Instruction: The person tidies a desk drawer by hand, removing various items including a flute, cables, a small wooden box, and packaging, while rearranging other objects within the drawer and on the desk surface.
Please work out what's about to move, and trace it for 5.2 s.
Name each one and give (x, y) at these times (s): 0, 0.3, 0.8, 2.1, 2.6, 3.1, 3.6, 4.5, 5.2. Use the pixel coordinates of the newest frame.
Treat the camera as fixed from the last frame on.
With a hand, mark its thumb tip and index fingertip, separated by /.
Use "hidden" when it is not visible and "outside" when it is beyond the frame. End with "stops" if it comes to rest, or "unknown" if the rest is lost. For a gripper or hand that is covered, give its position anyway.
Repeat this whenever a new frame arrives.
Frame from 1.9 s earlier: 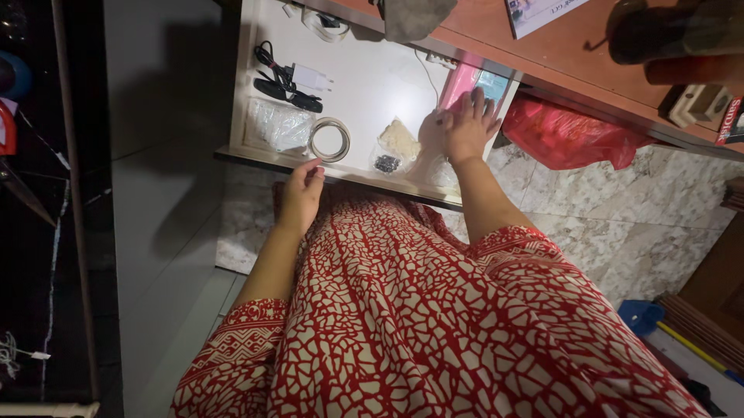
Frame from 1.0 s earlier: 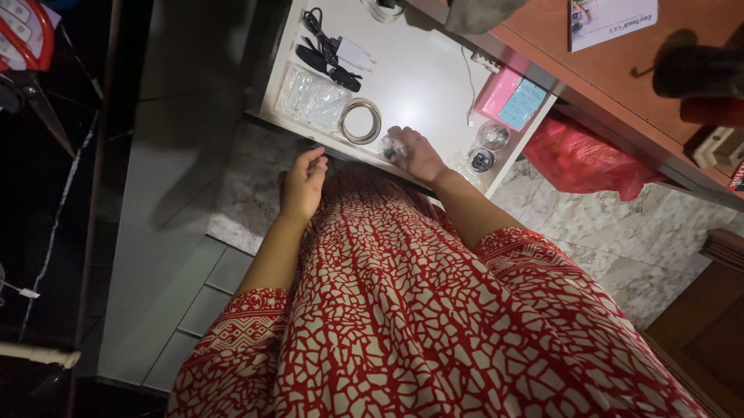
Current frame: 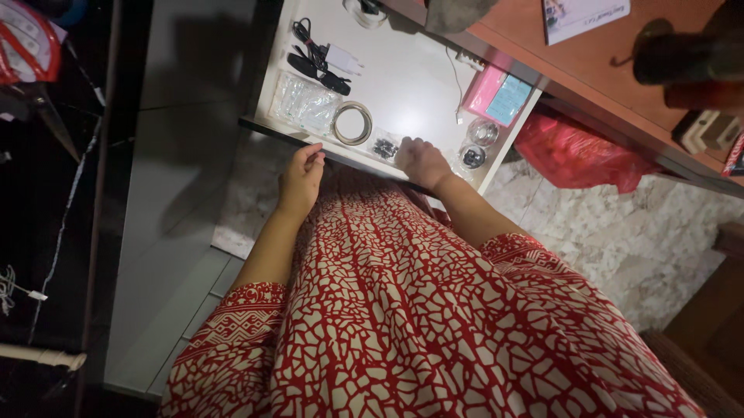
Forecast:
white EasyTouch booklet: (585, 16) (585, 16) (585, 16) (585, 16) outside outside (417, 176) (159, 293) (148, 151)
left hand: (320, 158)/(318, 146) (329, 145)/(330, 134) (347, 164)/(361, 151) (470, 104)/(478, 97) (414, 115)/(421, 105) (412, 122)/(417, 112) (409, 164)/(417, 145) (165, 295)/(165, 275) (88, 186)/(68, 171)
right hand: (409, 157)/(410, 147) (403, 139)/(401, 127) (401, 171)/(386, 159) (536, 83)/(552, 64) (554, 19)/outside (650, 29)/(649, 28) (461, 209)/(439, 188) (178, 272)/(188, 275) (180, 162)/(179, 154)

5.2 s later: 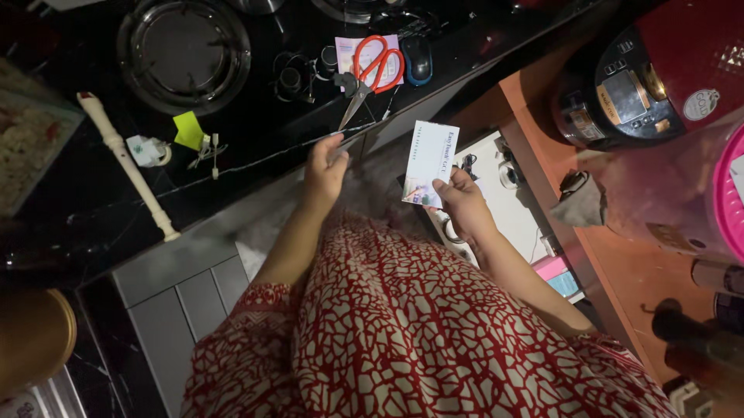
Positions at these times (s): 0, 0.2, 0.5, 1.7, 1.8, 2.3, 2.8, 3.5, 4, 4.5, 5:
white EasyTouch booklet: (430, 164) (424, 156) (393, 131) (376, 116) (375, 114) (389, 121) (383, 124) (394, 125) (431, 104) (489, 135) (511, 190)
purple folded leaflet: (367, 59) (367, 59) (367, 59) (367, 59) (367, 59) (367, 59) (381, 60) (342, 28) (414, 81) (446, 111) (476, 144)
black cable with grey clip: (346, 84) (346, 84) (352, 81) (327, 63) (312, 87) (312, 128) (312, 128) (312, 128) hidden hidden hidden
left hand: (344, 155)/(339, 138) (337, 117)/(329, 99) (340, 77)/(334, 66) (321, 90)/(323, 88) (323, 92)/(320, 78) (299, 98)/(294, 84) (360, 50)/(352, 39) (311, 47)/(303, 36) (382, 115)/(383, 88) (410, 118)/(421, 105) (461, 129)/(482, 101)
right hand: (437, 182)/(432, 175) (430, 173)/(426, 166) (399, 146)/(400, 141) (384, 132)/(384, 135) (387, 130)/(387, 133) (401, 135)/(402, 136) (393, 140)/(392, 139) (405, 144)/(407, 137) (445, 122)/(438, 122) (486, 155)/(487, 149) (518, 197)/(519, 181)

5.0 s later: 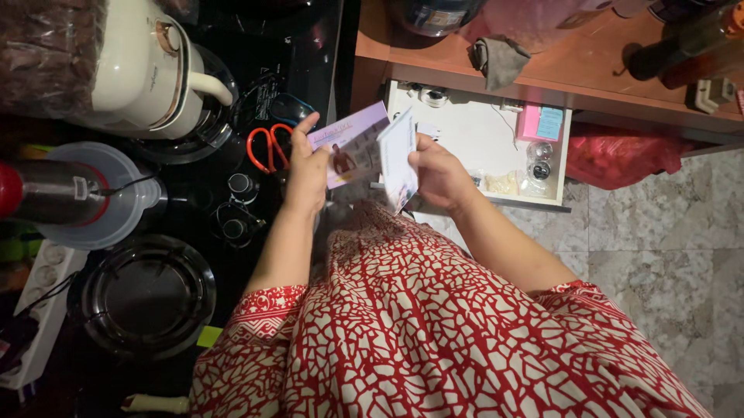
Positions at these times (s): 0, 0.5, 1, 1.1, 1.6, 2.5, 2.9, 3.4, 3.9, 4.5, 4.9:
white EasyTouch booklet: (399, 159) (462, 183) (534, 188) (554, 190) (591, 155) (590, 185) (633, 135) (660, 131) (589, 129) (551, 168) (508, 190)
purple folded leaflet: (350, 144) (442, 146) (525, 147) (543, 148) (587, 153) (581, 144) (574, 143) (566, 142) (562, 138) (565, 141) (520, 174)
left hand: (327, 148)/(318, 115) (405, 144)/(415, 118) (489, 138)/(499, 118) (503, 138)/(513, 118) (572, 142)/(553, 125) (556, 115)/(572, 121) (531, 102)/(554, 125) (533, 99)/(546, 122) (550, 104)/(563, 118) (555, 142)/(533, 90) (517, 166)/(504, 117)
right hand: (413, 152)/(402, 139) (478, 151)/(466, 147) (555, 161)/(541, 151) (570, 161)/(557, 152) (609, 161)/(594, 153) (610, 156)/(599, 156) (635, 149)/(632, 149) (678, 140)/(688, 115) (608, 138)/(618, 123) (608, 137)/(591, 134) (547, 176)/(544, 169)

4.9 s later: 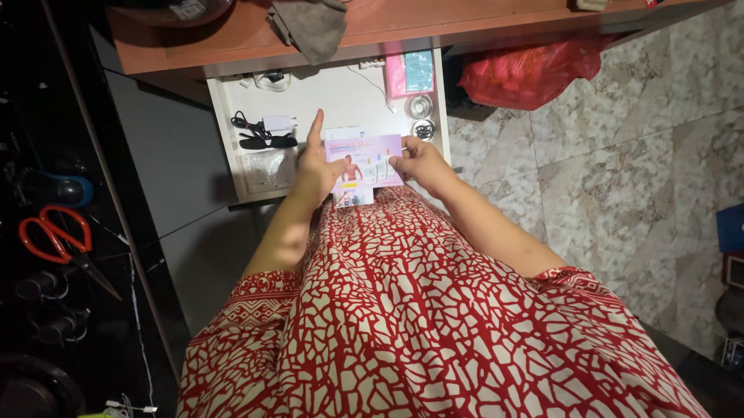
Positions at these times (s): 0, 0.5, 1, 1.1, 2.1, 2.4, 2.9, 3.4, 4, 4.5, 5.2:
white EasyTouch booklet: (352, 186) (352, 132) (304, 57) (305, 51) hidden hidden hidden hidden hidden hidden hidden
purple folded leaflet: (365, 163) (366, 137) (321, 70) (320, 64) (297, 53) (297, 53) (297, 53) (297, 53) hidden hidden hidden
dark sunglasses: hidden hidden hidden hidden hidden hidden hidden hidden outside outside (84, 387)
left hand: (349, 161)/(321, 111) (304, 146)/(279, 120) (269, 138)/(253, 119) (260, 132)/(245, 114) (220, 131)/(215, 118) (189, 169)/(184, 156) (113, 233)/(99, 222) (40, 302)/(20, 297) (33, 325)/(15, 323) (40, 304)/(22, 301) (64, 382)/(70, 381)
right hand: (391, 159)/(390, 150) (386, 154)/(387, 146) (328, 87)/(323, 84) (320, 74)/(314, 74) (277, 96)/(270, 103) (259, 114)/(252, 120) (170, 170)/(167, 169) (75, 174)/(74, 166) outside outside (39, 259)/(16, 259)

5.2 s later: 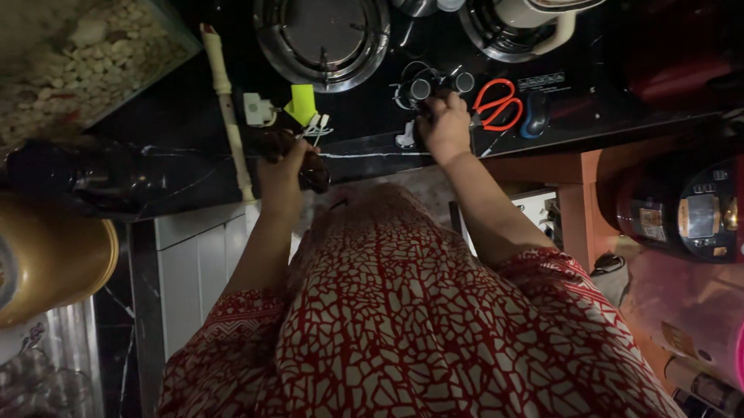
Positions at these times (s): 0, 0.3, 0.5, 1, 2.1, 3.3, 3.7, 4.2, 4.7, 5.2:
black cable with grey clip: (409, 135) (416, 133) (416, 133) (421, 132) (450, 120) (367, 165) (347, 151) (353, 153) (408, 155) (493, 208)
dark sunglasses: (293, 159) (275, 160) (274, 156) (293, 144) (292, 154) (315, 151) (308, 148) (305, 139) (377, 137) (407, 170)
short white cable: (316, 128) (316, 128) (316, 128) (316, 128) (316, 128) (316, 128) (316, 128) (340, 135) (418, 177) (502, 223)
neon yellow sticky notes: (301, 103) (301, 103) (301, 103) (301, 103) (301, 103) (301, 103) (322, 115) (327, 117) (391, 115) (381, 121)
left hand: (303, 143)/(299, 143) (286, 144)/(276, 139) (286, 141)/(277, 138) (305, 133)/(299, 118) (307, 147)/(301, 129) (329, 158)/(317, 138) (325, 144)/(314, 129) (321, 132)/(314, 116) (391, 137)/(383, 119) (427, 172)/(429, 148)
right hand: (423, 114)/(426, 99) (434, 110)/(437, 105) (441, 100)/(446, 97) (443, 113)/(445, 109) (471, 78)/(477, 67) (374, 161)/(363, 145) (359, 142)/(333, 108) (359, 143)/(333, 126) (415, 149)/(411, 121) (504, 227)/(507, 194)

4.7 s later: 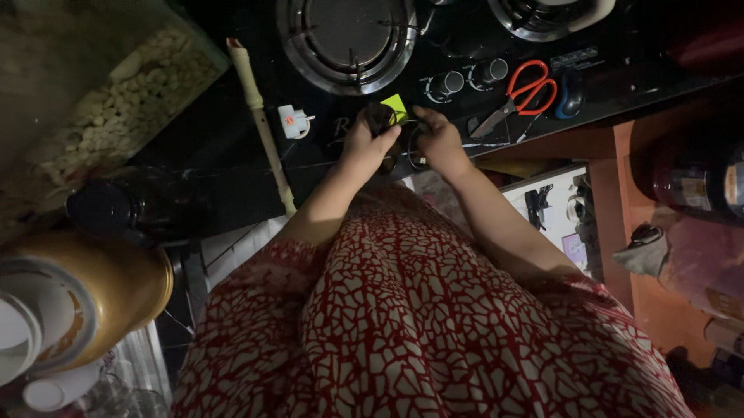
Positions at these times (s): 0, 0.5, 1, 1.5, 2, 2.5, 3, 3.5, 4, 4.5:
black cable with grey clip: (416, 145) (509, 186) (607, 316) (629, 398) (617, 375) (602, 350) (606, 290) (600, 200) stops
dark sunglasses: (382, 131) (416, 160) (523, 242) (574, 305) (573, 304) (569, 281) (552, 258) (532, 232) (536, 228) (587, 241)
short white cable: (438, 166) (540, 199) (650, 330) hidden hidden hidden hidden hidden hidden hidden
neon yellow sticky notes: (394, 108) (388, 115) (357, 138) stops
left hand: (396, 129)/(386, 113) (437, 159)/(436, 135) (543, 248)/(547, 227) (592, 312)/(594, 290) (593, 312)/(591, 288) (586, 287)/(587, 267) (570, 262)/(568, 242) (549, 233)/(544, 211) (551, 225)/(545, 215) (561, 248)/(543, 233)
right hand: (422, 138)/(415, 110) (524, 204)/(523, 170) (611, 323)/(616, 296) (626, 398)/(642, 387) (608, 380)/(618, 373) (595, 353)/(604, 347) (599, 293)/(607, 285) (591, 208)/(594, 206) (576, 237)/(575, 225) (572, 263)/(600, 247)

